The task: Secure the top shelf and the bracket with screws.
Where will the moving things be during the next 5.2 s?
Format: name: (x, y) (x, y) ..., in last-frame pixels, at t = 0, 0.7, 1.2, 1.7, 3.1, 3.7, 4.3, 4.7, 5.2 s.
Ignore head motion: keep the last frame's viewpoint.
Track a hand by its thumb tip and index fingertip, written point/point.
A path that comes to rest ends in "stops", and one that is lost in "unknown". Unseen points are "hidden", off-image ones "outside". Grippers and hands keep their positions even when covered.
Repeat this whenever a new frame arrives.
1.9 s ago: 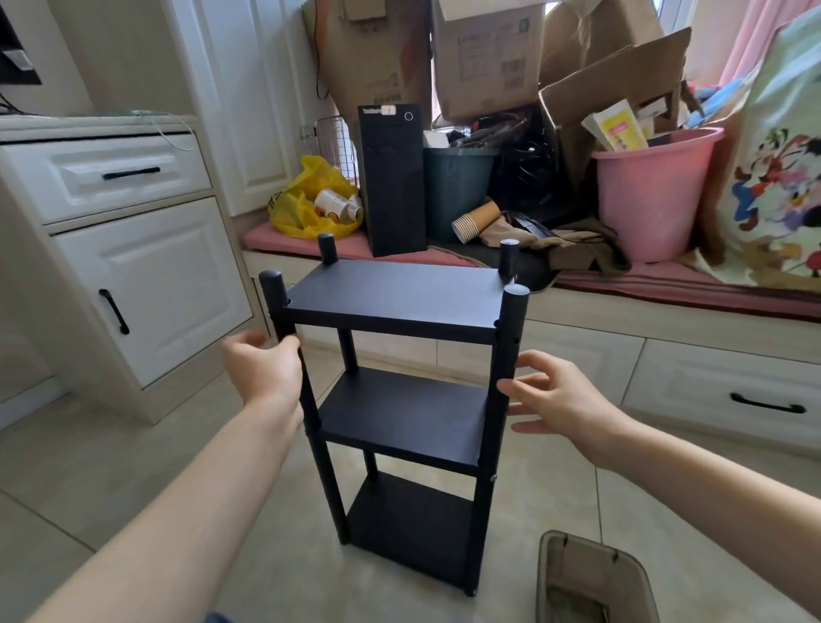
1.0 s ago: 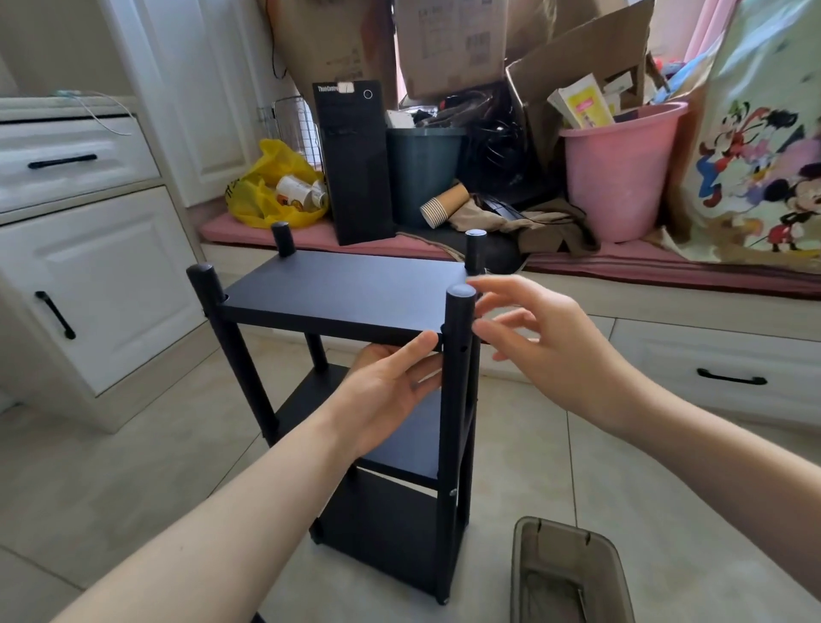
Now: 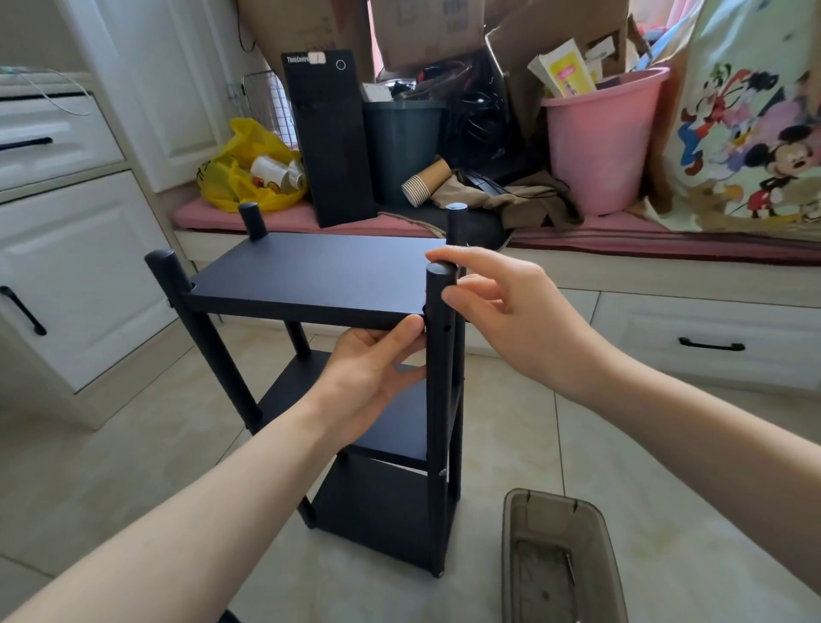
black three-tier shelf rack: (359, 411) (388, 408) (399, 409) (409, 411) (380, 408) (350, 420) (358, 401) stops
translucent brown plastic bin: (561, 565) (561, 565) (552, 555) (510, 568) (491, 547) stops
silver screw: hidden hidden hidden hidden hidden (472, 427) (463, 344) (465, 345) (458, 353)
left hand: (419, 316)/(439, 305) (417, 320)/(434, 310) (417, 324)/(433, 315) (421, 330)/(428, 319) (417, 325)/(433, 318) (418, 328)/(436, 320) (418, 317)/(440, 316) stops
right hand: (445, 291)/(424, 251) (524, 493)/(520, 492) (475, 569)/(510, 556) (469, 557)/(475, 571) (484, 536)/(480, 538) (482, 441)/(483, 430) (460, 369)/(480, 356) (462, 368)/(483, 354) (448, 381)/(476, 366)

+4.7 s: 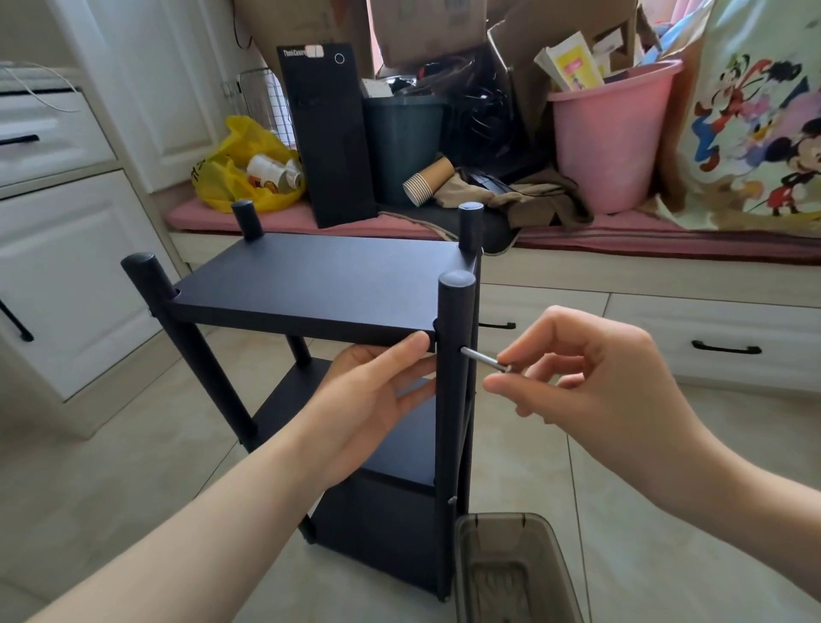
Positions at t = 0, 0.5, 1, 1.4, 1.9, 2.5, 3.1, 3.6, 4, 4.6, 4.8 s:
silver screw: (485, 360) (477, 369) (478, 367) (475, 362) (468, 354) (463, 352) (464, 350) (461, 352) (460, 347) (456, 342) hidden
left hand: (430, 325)/(454, 324) (423, 312)/(449, 322) (425, 316)/(448, 324) (423, 319)/(447, 328) (421, 318)/(450, 330) (422, 326)/(449, 335) (424, 329)/(445, 335) (421, 325)/(445, 336) (417, 320)/(441, 328) (408, 310)/(439, 327) (409, 308)/(439, 326)
right hand: (481, 387)/(506, 370) (465, 401)/(499, 385) (468, 397)/(503, 383) (460, 387)/(499, 376) (449, 373)/(484, 361) (441, 370)/(475, 359) (440, 358)/(478, 359) (461, 355)/(468, 364) (463, 349)/(470, 359) (453, 344)/(442, 242) (454, 344)/(433, 255)

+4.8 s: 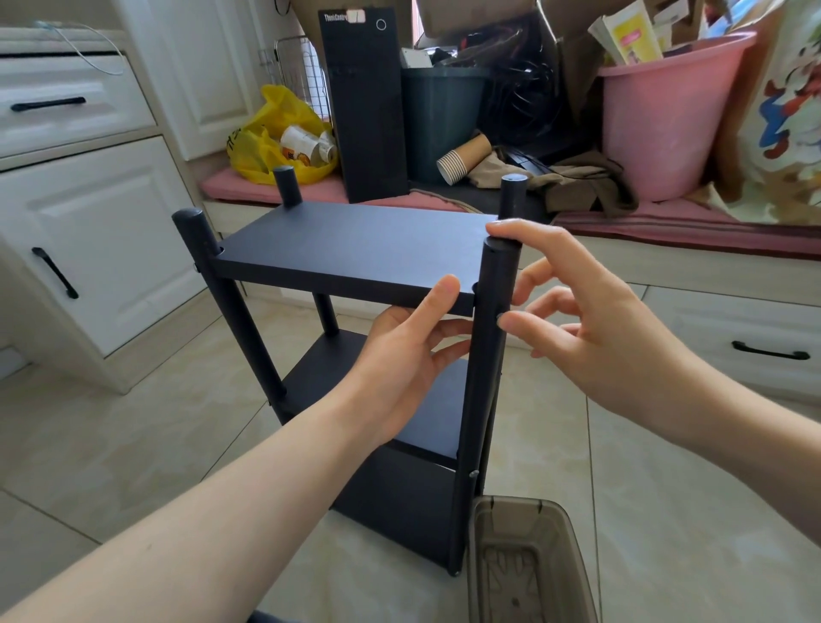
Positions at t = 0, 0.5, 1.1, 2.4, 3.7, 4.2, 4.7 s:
black three-tier shelf rack: (380, 389) (381, 391) (381, 393) (383, 400) (435, 409) (433, 400) (430, 403)
left hand: (451, 280)/(477, 302) (452, 280)/(485, 305) (455, 284)/(487, 307) (499, 326)/(503, 301) (503, 333)/(504, 315) (499, 334)/(496, 313) (496, 332)/(490, 310)
right hand: (498, 319)/(485, 224) (497, 318)/(487, 227) (501, 320)/(492, 235) (502, 317)/(494, 238) (526, 602)/(524, 591) outside/(524, 622) outside

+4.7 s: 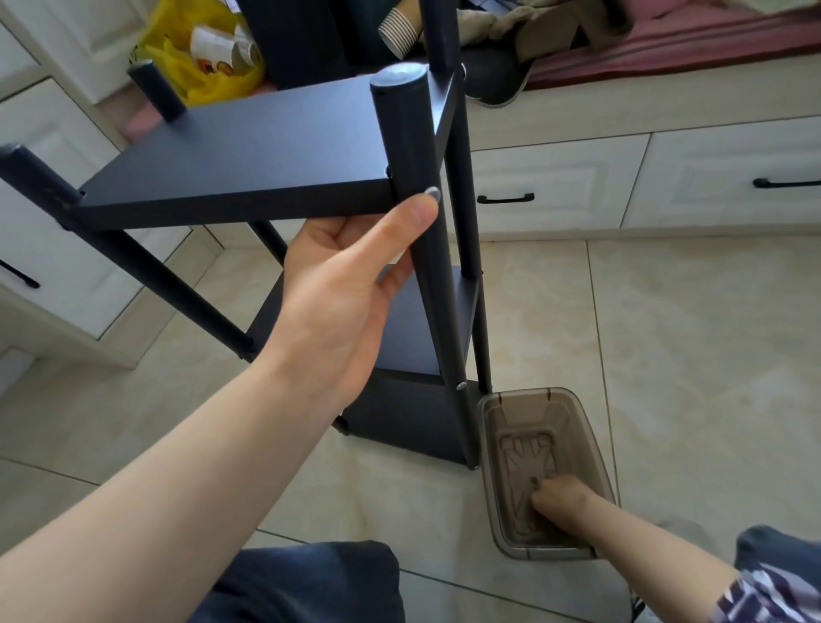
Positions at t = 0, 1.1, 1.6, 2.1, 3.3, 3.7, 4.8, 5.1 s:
black three-tier shelf rack: (362, 321) (364, 338) (359, 324) (336, 302) (257, 358) (334, 370) (334, 373) (342, 374)
silver screw: (434, 193) hidden hidden hidden (80, 312) (208, 398) (246, 452) (251, 455)
left hand: (423, 213)/(418, 188) (433, 189)/(417, 205) (438, 171)/(348, 141) (424, 151)/(427, 129) (56, 319)/(79, 300) (196, 406)/(208, 387) (248, 449)/(236, 457) (259, 454)/(238, 457)
right hand: (546, 506)/(547, 502) (515, 327)/(512, 339) (450, 255)/(441, 289) (431, 241)/(430, 268) (207, 261)/(227, 262) (284, 327)/(301, 322) (254, 353)/(268, 357) (212, 345)/(230, 352)

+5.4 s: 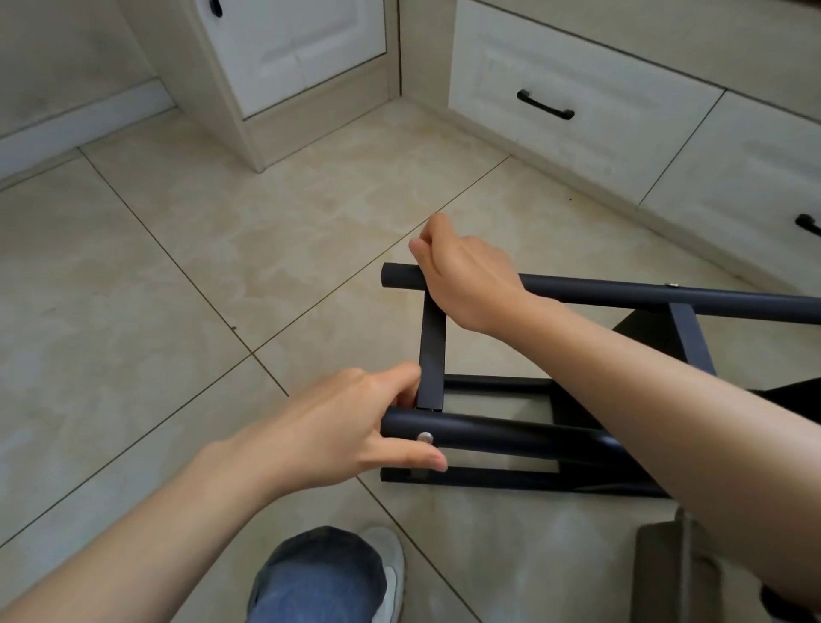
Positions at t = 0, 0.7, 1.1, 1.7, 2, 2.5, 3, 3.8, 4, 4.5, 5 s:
black three-tier shelf rack: (616, 398) (594, 393) (592, 400) (601, 399) (602, 390) (605, 387) (613, 386) (617, 381) (615, 382) (622, 384) (622, 382)
silver screw: (425, 438) (426, 439) (424, 448) (430, 448) (433, 449) (438, 450) (438, 444) (437, 444) (437, 444) (434, 449) (435, 450)
left hand: (451, 466)/(410, 421) (443, 460)/(398, 421) (440, 461)/(395, 431) (442, 455)/(398, 432) (453, 456)/(407, 432) (454, 445)/(447, 376) (454, 439)/(449, 372) stops
right hand: (419, 236)/(432, 252) (411, 237)/(425, 251) (409, 239)/(424, 257) (403, 242)/(421, 257) (405, 240)/(423, 256) (404, 238)/(424, 252) (412, 237)/(424, 257) (444, 393)/(437, 403) (441, 399)/(432, 404) (441, 408)/(439, 416) (436, 404)/(442, 411)

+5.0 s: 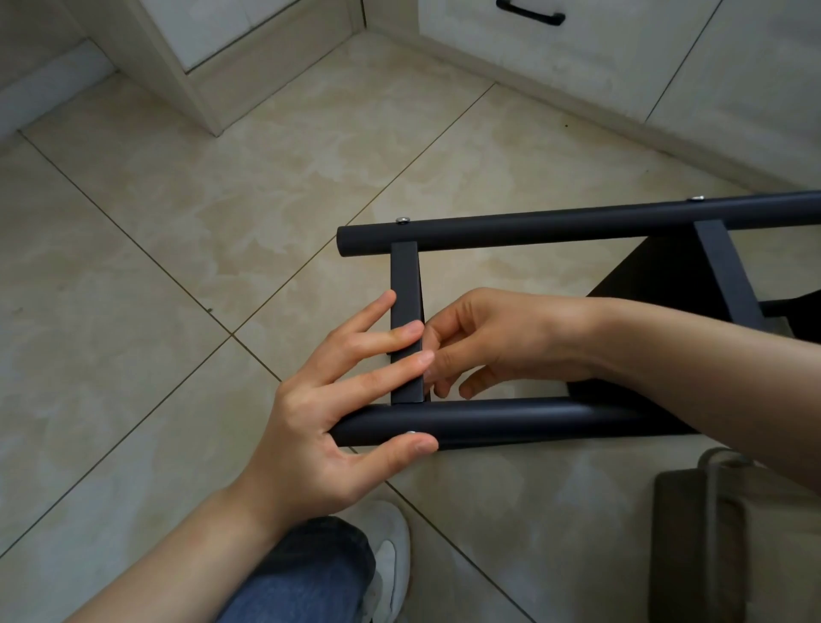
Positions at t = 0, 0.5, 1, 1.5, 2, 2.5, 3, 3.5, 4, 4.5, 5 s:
black three-tier shelf rack: (636, 329) (648, 343) (653, 347) (651, 347) stops
silver screw: (412, 432) (413, 451) stops
left hand: (436, 413)/(421, 342) (440, 427)/(424, 355) (440, 429)/(422, 360) (441, 433)/(427, 361) stops
right hand: (415, 376)/(421, 382) (420, 398)/(416, 411) (414, 408)/(414, 427) (410, 406)/(426, 427) (407, 412)/(417, 433) (410, 409)/(418, 432) (412, 404)/(422, 427) (416, 409)/(414, 425) (416, 404)/(413, 427) stops

